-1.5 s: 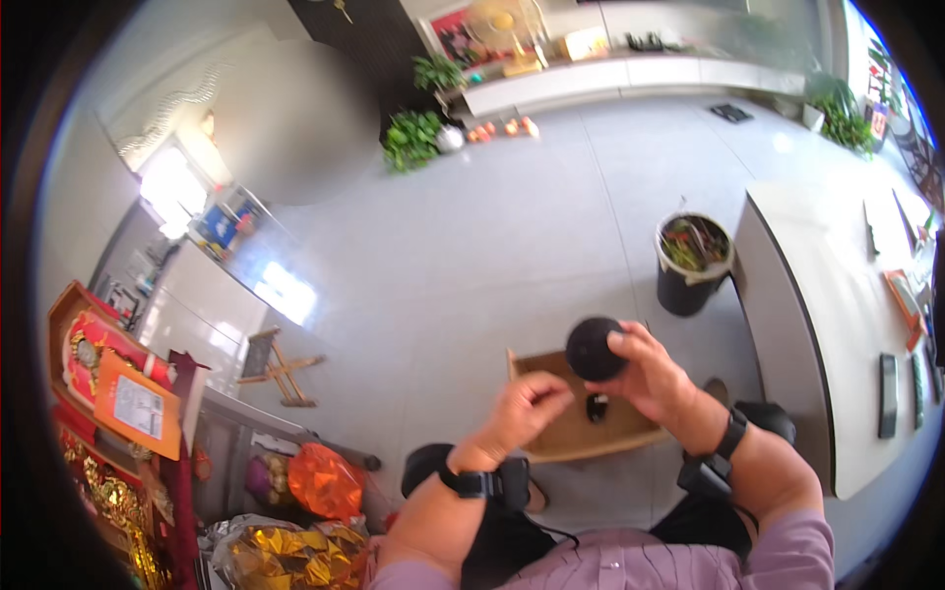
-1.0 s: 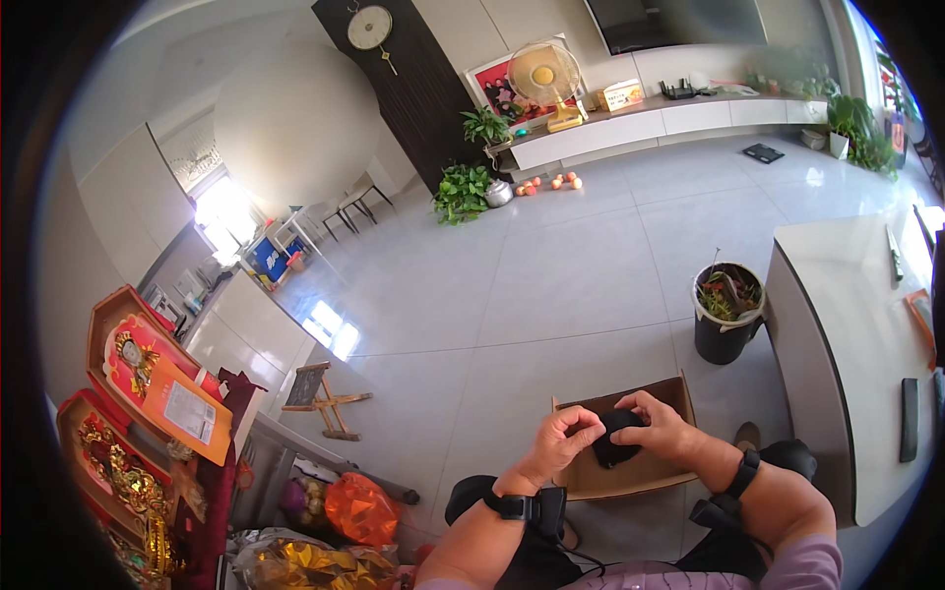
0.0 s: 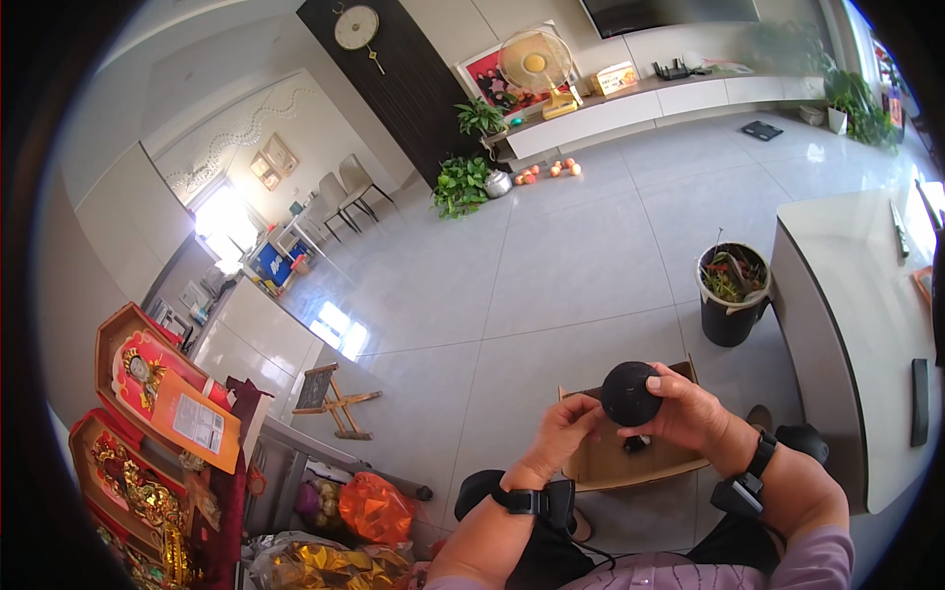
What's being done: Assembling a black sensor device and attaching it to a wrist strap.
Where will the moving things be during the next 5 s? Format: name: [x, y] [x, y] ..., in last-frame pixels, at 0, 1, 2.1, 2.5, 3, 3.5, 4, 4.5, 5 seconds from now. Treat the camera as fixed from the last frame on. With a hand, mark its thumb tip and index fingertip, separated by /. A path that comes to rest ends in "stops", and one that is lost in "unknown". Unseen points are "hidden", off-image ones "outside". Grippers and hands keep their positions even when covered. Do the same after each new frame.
black yarn ball: [631, 394] [629, 392] [606, 411] [613, 406] [610, 408] [598, 379] [548, 363] [559, 362] [557, 366]
black sensor device with strap: [558, 503] [555, 502] [530, 520] [532, 507] [552, 502] [563, 499] [537, 498] [519, 519] [541, 509]
left hand: [601, 410]/[605, 412] [588, 395]/[593, 400] [536, 391]/[542, 394] [545, 368]/[550, 376] [566, 375]/[573, 378] [588, 372]/[597, 370] [518, 358]/[538, 355] [535, 357]/[542, 354] [525, 362]/[545, 354]
right hand: [652, 381]/[630, 372] [649, 367]/[623, 376] [628, 388]/[606, 393] [628, 385]/[611, 392] [618, 390]/[612, 387] [614, 368]/[606, 366] [563, 511]/[548, 493] [558, 521]/[541, 509] [569, 509]/[555, 498]

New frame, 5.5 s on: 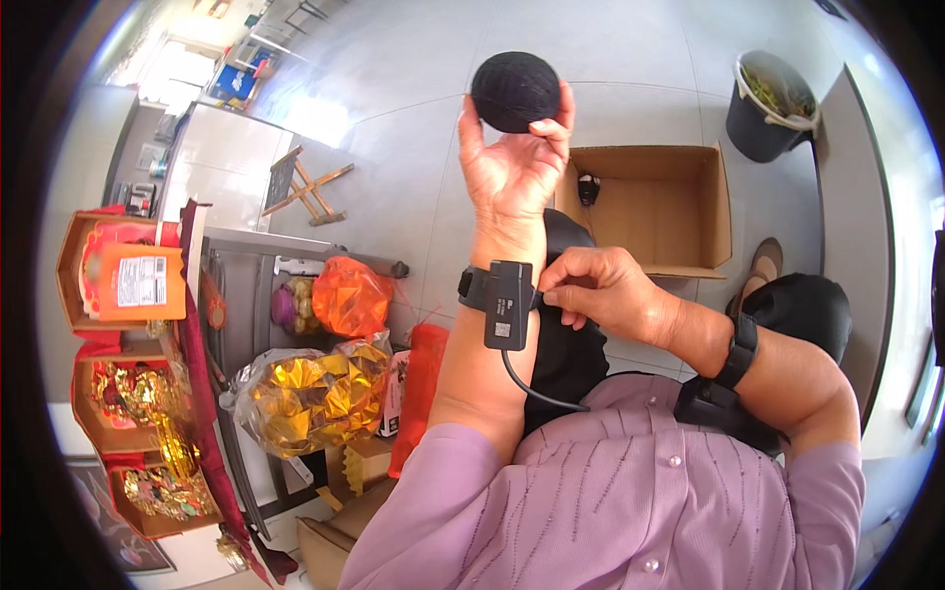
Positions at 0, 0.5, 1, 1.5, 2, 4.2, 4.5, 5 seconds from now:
black yarn ball: [515, 91] [503, 96] [488, 102] [495, 101] [494, 102] [505, 100] stops
black sensor device with strap: [508, 304] [486, 300] [470, 302] [475, 303] [477, 307] [485, 328] [495, 330] [510, 334]
left hand: [462, 96]/[520, 76] [451, 102]/[511, 84] [440, 108]/[501, 87] [442, 108]/[504, 87] [442, 109]/[500, 91] [449, 105]/[496, 88] [458, 106]/[508, 87] [458, 108]/[510, 89]
right hand: [550, 297]/[544, 296] [536, 304]/[545, 301] [543, 302]/[542, 294] [525, 308]/[516, 295] [522, 300]/[517, 295] [523, 333]/[526, 317] [537, 331]/[534, 321] [548, 334]/[540, 332]

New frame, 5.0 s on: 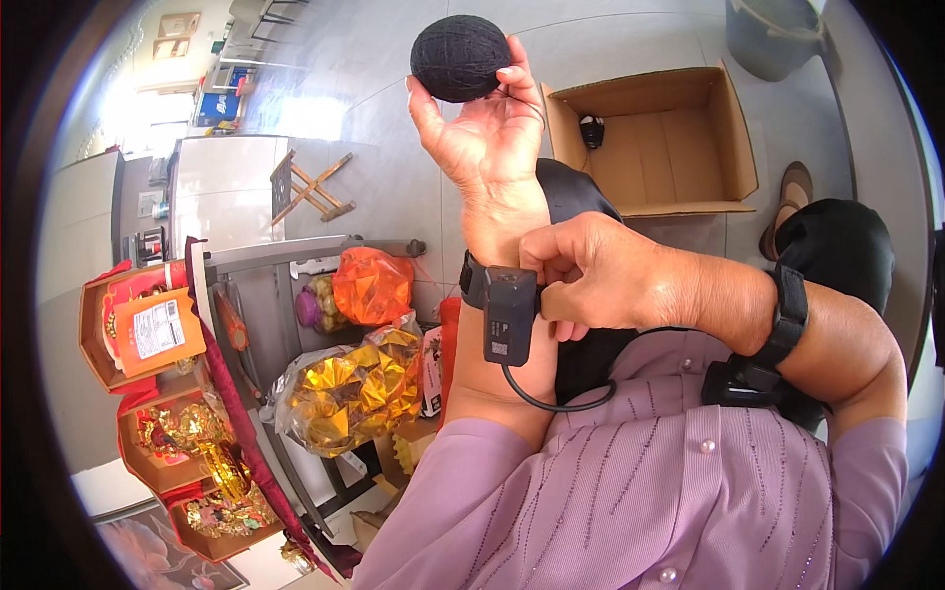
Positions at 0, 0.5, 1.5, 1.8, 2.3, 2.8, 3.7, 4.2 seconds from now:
black yarn ball: [459, 58] [459, 61] [448, 67] [449, 59] [496, 54] [587, 87] [629, 175] [629, 175]
black sensor device with strap: [509, 314] [520, 316] [494, 286] [494, 286] [513, 290] [514, 296] [490, 310] [479, 305]
left hand: [405, 80]/[461, 44] [403, 83]/[459, 45] [393, 90]/[451, 49] [393, 86]/[442, 43] [421, 74]/[479, 29] [514, 70]/[554, 60] [415, 100]/[470, 61] [407, 94]/[464, 52]
right hand: [552, 308]/[543, 308] [557, 308]/[544, 311] [562, 281]/[550, 278] [565, 282]/[555, 275] [581, 276]/[559, 260] [614, 101]/[610, 50] [547, 317]/[525, 291] [535, 288]/[531, 279]

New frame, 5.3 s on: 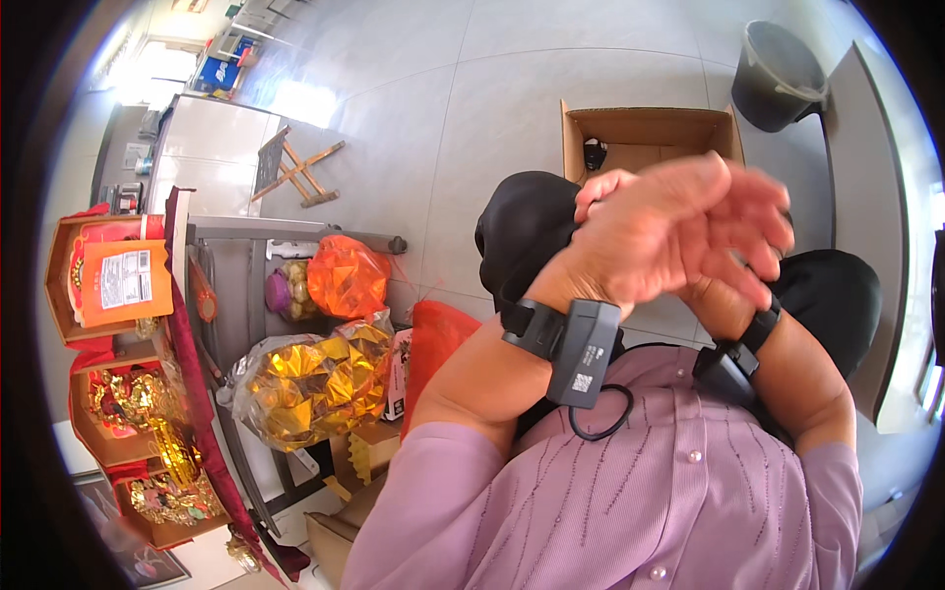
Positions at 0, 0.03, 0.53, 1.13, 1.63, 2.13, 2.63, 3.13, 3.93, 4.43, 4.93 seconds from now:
black sensor device with strap: [583, 353] [586, 354] [580, 363] [480, 523] outside [696, 377] [694, 303] [699, 271] [677, 275] [678, 260] [684, 276]
left hand: [698, 151]/[767, 197] [718, 174]/[779, 230] [693, 253]/[711, 300] [597, 272]/[613, 285] [583, 400]/[557, 293] [630, 287]/[649, 264] [613, 234]/[641, 207] [650, 264]/[641, 240] [623, 259]/[597, 249] [638, 280]/[607, 267] [655, 392]/[638, 390]
right hand: [600, 201]/[584, 187] [602, 196]/[587, 184] [588, 191]/[567, 180] [578, 488]/[500, 413] outside [478, 317]/[431, 285] [676, 248]/[666, 237] [687, 282]/[692, 256] [681, 292]/[685, 262] [685, 291]/[696, 263] [703, 305]/[710, 315]

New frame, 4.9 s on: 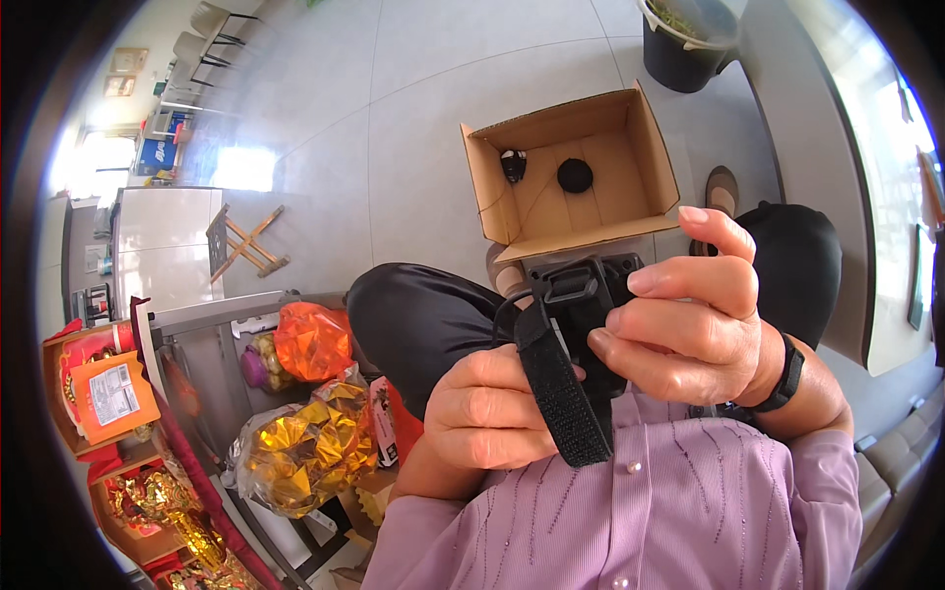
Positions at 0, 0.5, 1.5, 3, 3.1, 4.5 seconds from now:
black sensor device with strap: [580, 307] [575, 300] [564, 279] [587, 284] [586, 286] [600, 315]
left hand: [575, 430]/[549, 436] [627, 377]/[554, 363] [574, 366]/[595, 338] [526, 295]/[513, 287] [527, 295]/[512, 285] [498, 285]/[487, 276]
right hand: [613, 330]/[612, 349] [614, 331]/[607, 349] [633, 318]/[610, 293] [583, 301]/[579, 274] [583, 301]/[579, 277] [583, 336]/[573, 312]

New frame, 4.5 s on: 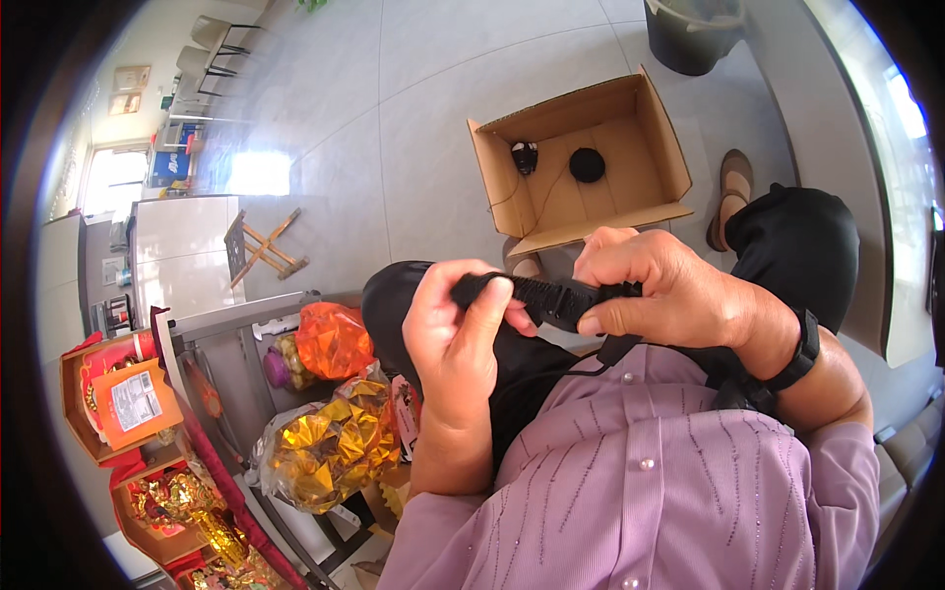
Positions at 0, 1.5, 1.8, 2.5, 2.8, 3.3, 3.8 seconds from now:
black sensor device with strap: [605, 310] [409, 265] [425, 256] [459, 251] [476, 249] stops
left hand: [499, 282]/[489, 274] [455, 260]/[454, 241] [485, 256]/[484, 237] [519, 251]/[540, 249] [538, 260]/[552, 256] stops
right hand: [589, 331]/[578, 307] [574, 327]/[517, 310] [566, 310]/[524, 324] [556, 275]/[536, 273] [547, 278]/[532, 275] [552, 272]/[544, 267] [552, 272]/[543, 267]

